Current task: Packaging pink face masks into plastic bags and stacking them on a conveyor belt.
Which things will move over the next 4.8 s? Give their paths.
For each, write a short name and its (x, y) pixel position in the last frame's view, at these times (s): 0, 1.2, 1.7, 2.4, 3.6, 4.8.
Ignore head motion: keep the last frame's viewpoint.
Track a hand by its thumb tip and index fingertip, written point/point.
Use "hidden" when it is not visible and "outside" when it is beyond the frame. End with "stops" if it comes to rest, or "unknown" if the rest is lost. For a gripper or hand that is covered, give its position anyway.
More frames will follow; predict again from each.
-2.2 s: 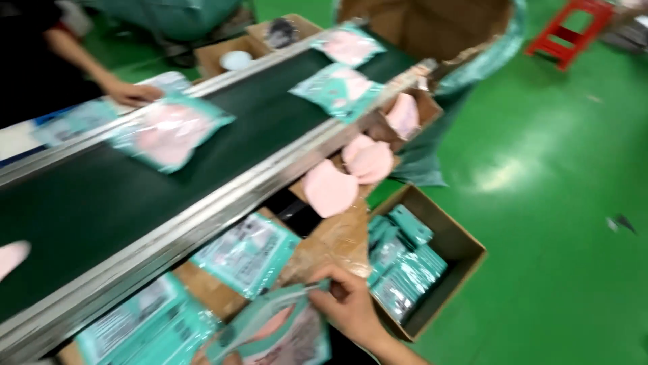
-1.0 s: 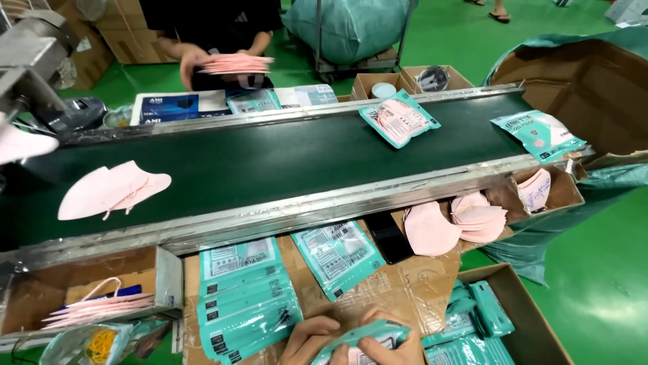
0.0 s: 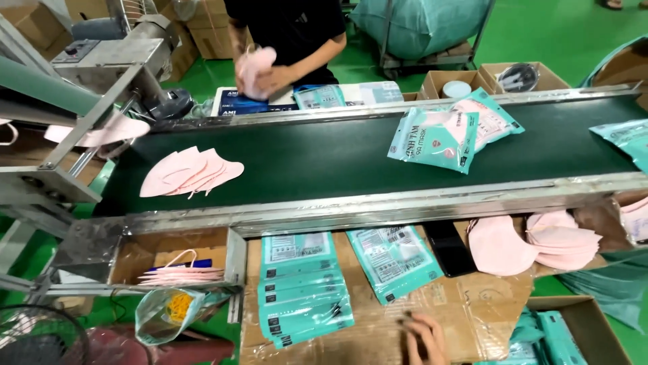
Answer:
teal plastic mask bag: (394, 260) (394, 260) (391, 261) (383, 266) (385, 271) (385, 271)
stack of pink masks: (189, 172) (189, 172) (189, 172) (189, 172) (297, 164) (448, 314)
small stack of teal bags: (394, 264) (394, 264) (391, 265) (383, 270) (386, 275) (386, 275)
left hand: (404, 330)/(410, 319) (439, 356)/(437, 346) (403, 307)/(376, 282) (390, 309)/(358, 286) (322, 183)/(305, 144) (437, 339)/(436, 320)
right hand: (408, 330)/(407, 322) (407, 330)/(405, 327) (424, 265)/(428, 247) (414, 290)/(418, 269) (447, 301)/(445, 290) (514, 311)/(523, 297)

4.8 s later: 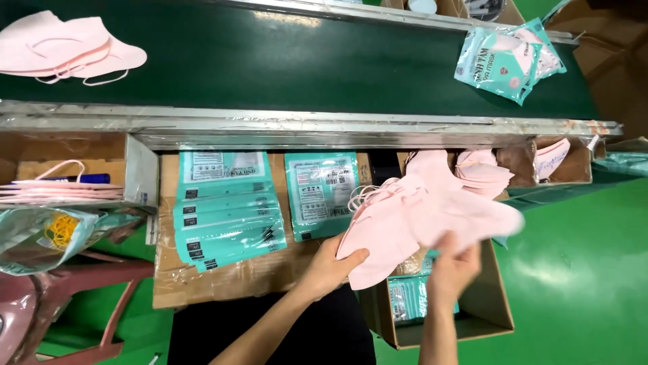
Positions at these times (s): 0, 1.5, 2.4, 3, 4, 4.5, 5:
teal plastic mask bag: (323, 193) (323, 193) (323, 193) (323, 193) (328, 185) (349, 185) (343, 204)
stack of pink masks: (390, 231) (364, 265) (196, 242) (356, 249) (371, 245) (362, 255) (361, 237)
single pink mask: (468, 218) (447, 186) stops
left hand: (367, 254)/(369, 237) (337, 282)/(343, 262) (164, 287)/(164, 252) (344, 268)/(323, 217) (335, 231)/(344, 217) (351, 223)/(356, 215) (345, 242)/(341, 231)
right hand: (440, 234)/(450, 223) (467, 176)/(482, 171) (80, 133)/(71, 116) (356, 267)/(384, 218) (394, 238)/(391, 224) (375, 239)/(384, 237) (372, 228)/(386, 214)

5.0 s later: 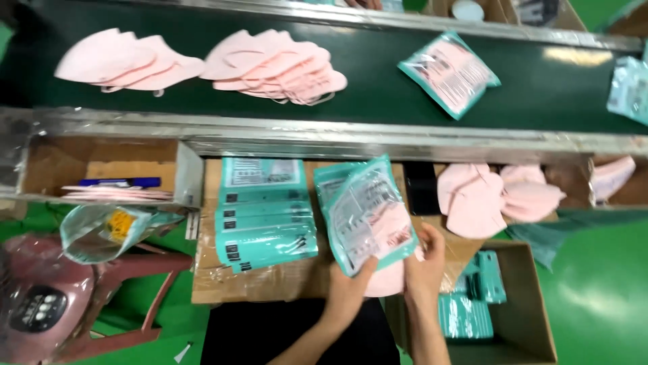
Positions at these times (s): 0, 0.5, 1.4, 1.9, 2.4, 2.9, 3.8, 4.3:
teal plastic mask bag: (370, 215) (399, 220) (423, 270) (401, 283) (485, 81) (532, 93) stops
stack of pink masks: (388, 248) (396, 226) (408, 299) (444, 253) (497, 183) (589, 63) stops
single pink mask: (476, 206) (476, 206) (476, 206) (476, 206) (476, 206) (476, 206) (489, 194) (487, 189)
left hand: (371, 256)/(367, 243) (407, 310)/(410, 295) (372, 284)/(373, 276) (381, 297)/(376, 287) (373, 295)/(373, 274) (365, 284)/(368, 277) (365, 286)/(369, 280) (355, 216)/(357, 191)
right hand: (399, 241)/(414, 227) (423, 251)/(419, 248) (460, 248)/(458, 248) (412, 275)/(415, 276) (490, 133)/(521, 101) (505, 232)/(520, 229) (450, 207)/(449, 183) (451, 202)/(458, 181)

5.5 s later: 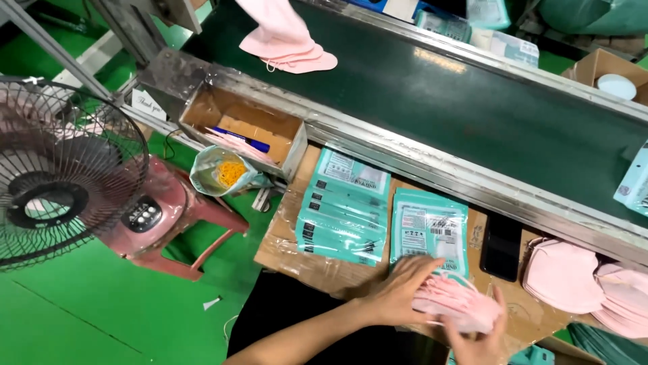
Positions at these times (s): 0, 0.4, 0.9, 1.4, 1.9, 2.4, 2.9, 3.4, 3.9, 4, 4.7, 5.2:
teal plastic mask bag: (429, 233) (429, 233) (421, 243) (434, 241) (481, 272) (439, 268) (462, 294) (499, 304) (473, 319) (465, 319) (444, 353) (419, 349)
stack of pink masks: (456, 302) (442, 317) (498, 320) (457, 316) (474, 321) (459, 274) (480, 303) (513, 302) (486, 319) (477, 319) hidden hidden
left hand: (434, 325)/(440, 261) (423, 336)/(429, 277) (417, 296)/(424, 289) (420, 284)/(430, 279) (434, 301)/(425, 270) (420, 307)/(416, 287) (440, 355)/(460, 350) (433, 295)/(439, 286) (426, 292)/(426, 285) (429, 292)/(429, 285) (427, 331)/(420, 322) (421, 344)/(411, 335)
right hand: (439, 312)/(474, 291) (437, 335)/(453, 307) (505, 342)/(503, 332) (460, 309)/(458, 298) (464, 316)/(471, 309) (441, 320)/(432, 306) (466, 345)/(477, 327) (505, 333)/(534, 322) (496, 325)/(498, 321) (481, 323)/(484, 327) (463, 341)/(471, 330) (442, 345)/(444, 336)

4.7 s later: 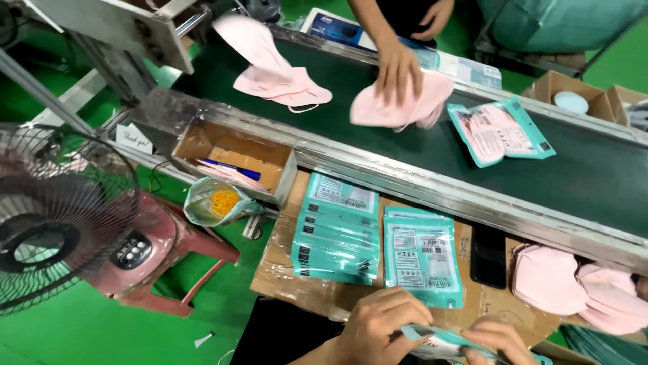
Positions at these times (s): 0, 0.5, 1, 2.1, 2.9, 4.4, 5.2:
teal plastic mask bag: (446, 345) (429, 343) (424, 334) outside stops
stack of pink masks: hidden hidden (419, 338) outside stops
small stack of teal bags: (422, 257) (422, 257) (422, 257) (418, 256) (346, 234) (336, 213) hidden
fanned stack of teal bags: (337, 228) (337, 228) (337, 228) (337, 228) (337, 228) (329, 235) (362, 248)
stack of pink masks: (283, 87) (283, 87) (283, 87) (283, 87) (283, 87) (283, 87) (390, 102)
teal plastic mask bag: (422, 260) (422, 260) (422, 260) (418, 256) (340, 233) (325, 206) (379, 213)
left hand: (427, 331)/(420, 323) (422, 345)/(412, 337) (406, 320)/(401, 313) (369, 321)/(373, 299) (294, 207)/(301, 196) (313, 219)/(312, 201) (414, 127)/(419, 102)
right hand: (462, 341)/(468, 329) (442, 349)/(442, 339) (444, 339)/(448, 319) (448, 272)/(467, 258) (392, 229)/(387, 223) (370, 228)/(380, 211) (454, 285)/(468, 268)

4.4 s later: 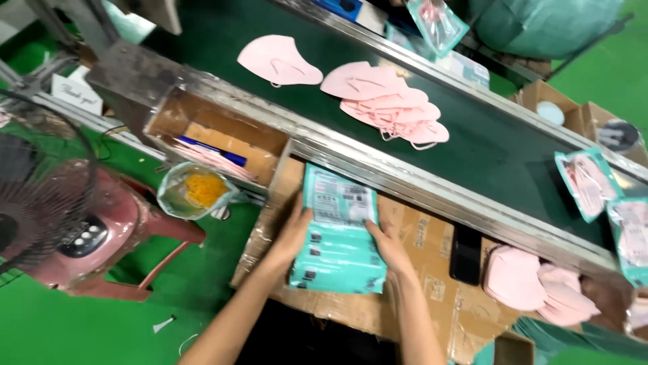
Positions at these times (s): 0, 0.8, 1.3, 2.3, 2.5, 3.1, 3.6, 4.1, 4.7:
fanned stack of teal bags: (338, 233) (395, 257) stops
stack of pink masks: (385, 103) (406, 94) (514, 314) (471, 305) (480, 290) (389, 256) (394, 256) (426, 294) (433, 289)
teal plastic mask bag: (341, 203) (422, 223) (422, 223) (422, 223) (417, 234) (350, 213) (386, 239) (549, 280) (484, 273)
left hand: (311, 211)/(309, 191) (420, 123)/(430, 98) (486, 324)/(500, 264) (439, 319)/(453, 283) (383, 254)/(388, 245) (352, 218)/(349, 217) (370, 232)/(374, 228) (437, 290)/(453, 281) (410, 294)/(401, 275)
right hand: (368, 224)/(375, 206) (442, 283)/(456, 267) (493, 310)/(501, 298) (465, 311)/(471, 294) (489, 298)/(487, 287) (414, 249)/(404, 234) (417, 251)/(417, 237) (434, 289)/(442, 283) (453, 310)/(459, 293)

